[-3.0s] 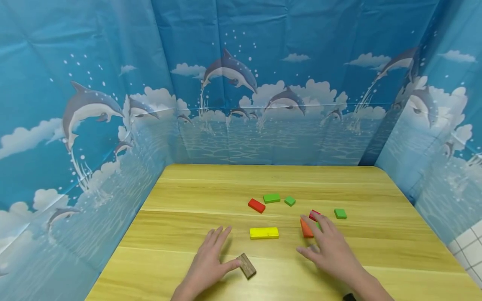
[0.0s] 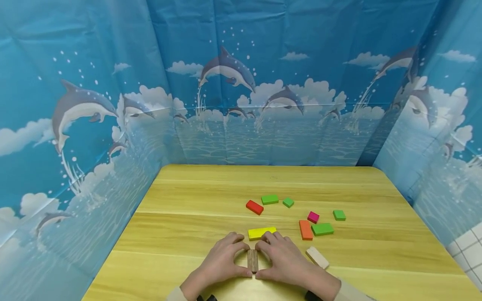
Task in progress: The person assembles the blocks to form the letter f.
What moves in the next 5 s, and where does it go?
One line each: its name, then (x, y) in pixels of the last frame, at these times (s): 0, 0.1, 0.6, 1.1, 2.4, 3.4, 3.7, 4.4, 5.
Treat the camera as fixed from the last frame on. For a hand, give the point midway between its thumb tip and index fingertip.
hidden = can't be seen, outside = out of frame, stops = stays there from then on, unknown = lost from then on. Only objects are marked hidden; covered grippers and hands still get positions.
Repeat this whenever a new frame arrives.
long yellow block: (262, 232) (262, 232) (262, 232) (262, 233) (260, 230) (258, 226) (258, 227) (252, 234) (253, 234)
left hand: (260, 262) (259, 262) (257, 246) (256, 245) stops
right hand: (262, 264) (263, 263) (272, 236) (277, 234) (273, 228) (268, 216) (266, 214) (258, 227) (258, 231)

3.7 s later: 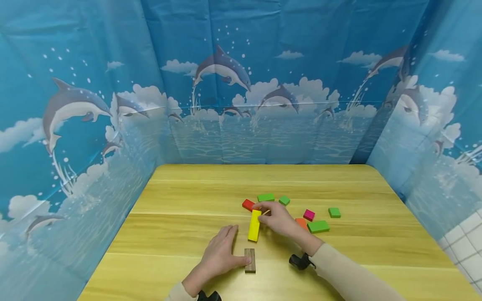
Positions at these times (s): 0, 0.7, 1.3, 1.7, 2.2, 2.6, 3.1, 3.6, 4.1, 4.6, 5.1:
left hand: (252, 241) (251, 241) (255, 241) (255, 240) (257, 240) (263, 247) unknown
right hand: (263, 213) (254, 226) (255, 230) (255, 230) (258, 226) (272, 226) (294, 235) (311, 247) (316, 252) (315, 254) (313, 250)

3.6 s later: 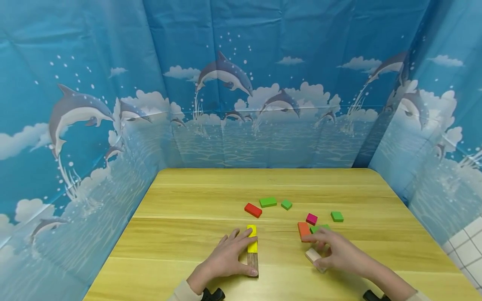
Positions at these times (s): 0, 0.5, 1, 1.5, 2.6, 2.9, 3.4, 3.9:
pale beige wooden block: (315, 258) (315, 259) (315, 258) (313, 260) (286, 228) (278, 225) (271, 222) (264, 220)
right hand: (314, 251) (319, 256) (318, 257) (316, 254) (292, 225) (285, 221) (277, 218) (270, 216)

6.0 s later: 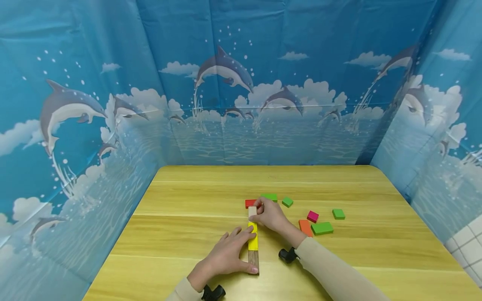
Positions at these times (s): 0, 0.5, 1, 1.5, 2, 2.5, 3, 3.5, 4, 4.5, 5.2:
red rectangular block: (252, 202) (252, 202) (252, 202) (251, 206) (251, 205) (252, 205) (253, 205) (253, 205) (249, 202) (241, 202) (237, 206)
right hand: (259, 213) (259, 214) (261, 213) (263, 203) (263, 202) (263, 203) (264, 204) (264, 202) (260, 199) (253, 199) (249, 202)

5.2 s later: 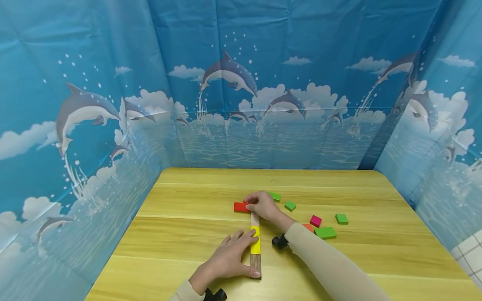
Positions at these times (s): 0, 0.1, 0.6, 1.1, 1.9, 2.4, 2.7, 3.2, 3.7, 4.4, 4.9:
right hand: (252, 204) (252, 204) (253, 205) (254, 208) (254, 207) (264, 195) (273, 190) (278, 193) (277, 195) stops

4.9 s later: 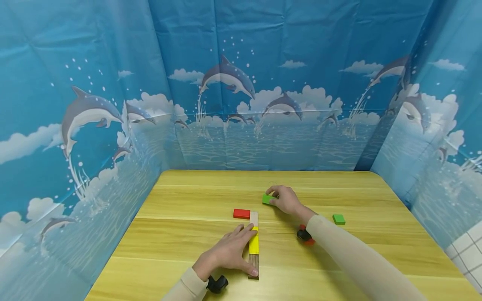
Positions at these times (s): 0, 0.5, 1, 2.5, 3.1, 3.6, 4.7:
green rectangular block: (268, 200) (270, 202) (270, 209) (265, 215) stops
right hand: (275, 197) (277, 201) (277, 207) (272, 212) (272, 212) (273, 207) (302, 219)

